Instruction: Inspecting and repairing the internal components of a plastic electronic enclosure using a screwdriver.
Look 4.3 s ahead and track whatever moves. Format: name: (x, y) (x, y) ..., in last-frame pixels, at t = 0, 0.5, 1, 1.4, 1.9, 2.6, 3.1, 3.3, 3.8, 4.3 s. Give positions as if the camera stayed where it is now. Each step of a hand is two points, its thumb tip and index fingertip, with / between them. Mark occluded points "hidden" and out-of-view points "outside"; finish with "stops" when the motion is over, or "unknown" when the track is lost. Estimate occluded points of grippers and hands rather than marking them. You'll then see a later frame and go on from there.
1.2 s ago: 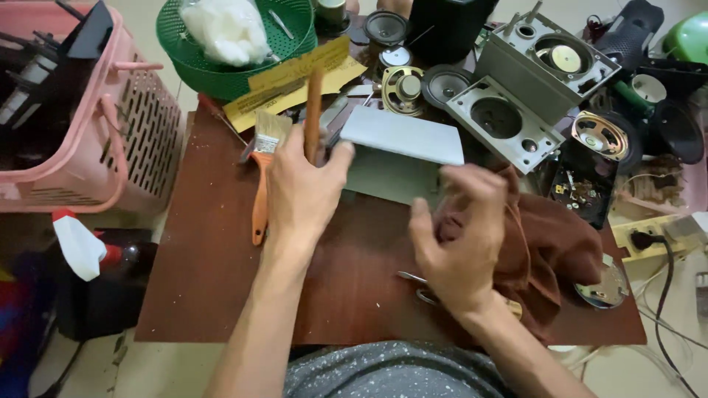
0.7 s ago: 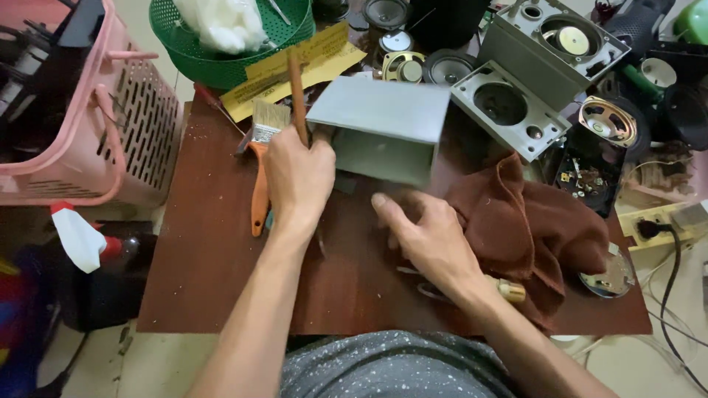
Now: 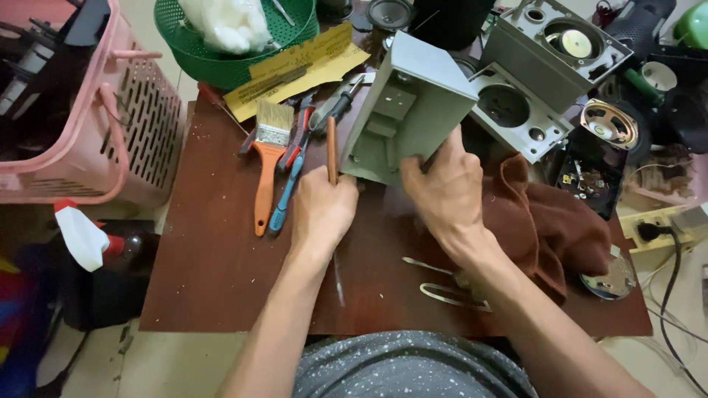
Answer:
grey plastic speaker enclosure: (407, 108) (383, 69) (357, 66) (381, 80) (374, 96) (380, 102) stops
wooden-handled knife: (333, 193) (329, 201) (327, 190) (336, 191) (295, 176) (331, 190) (350, 220) (342, 226) (328, 221) (323, 227)
left hand: (347, 181)/(352, 195) (360, 169)/(362, 174) (349, 166)/(348, 174) (351, 161)/(353, 162) (310, 153)/(308, 156) (351, 182)/(343, 176) (380, 191)/(378, 179) (363, 187)/(361, 178) (345, 194)/(354, 184) (339, 192)/(350, 183)
right hand: (410, 158)/(428, 143) (393, 140)/(409, 104) (402, 65)/(375, 98) (398, 139)/(421, 84) (395, 171)/(420, 91) (370, 163)/(412, 90) (377, 166)/(407, 98) stops

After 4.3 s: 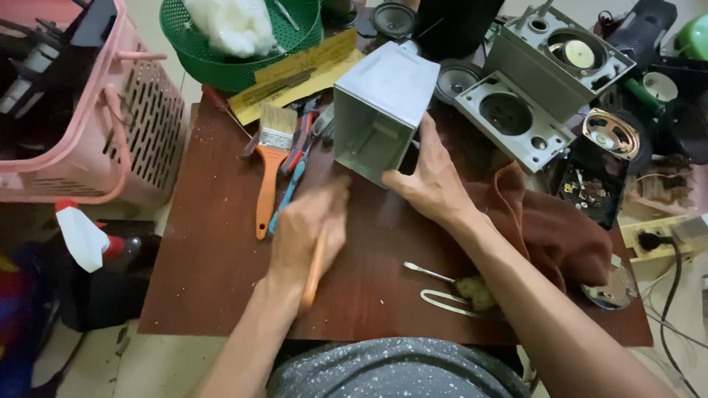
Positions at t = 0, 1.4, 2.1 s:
wooden-handled knife: (323, 232) (320, 219) (313, 212)
left hand: (340, 198)/(351, 189) (339, 179)/(350, 176) (334, 171)/(343, 167)

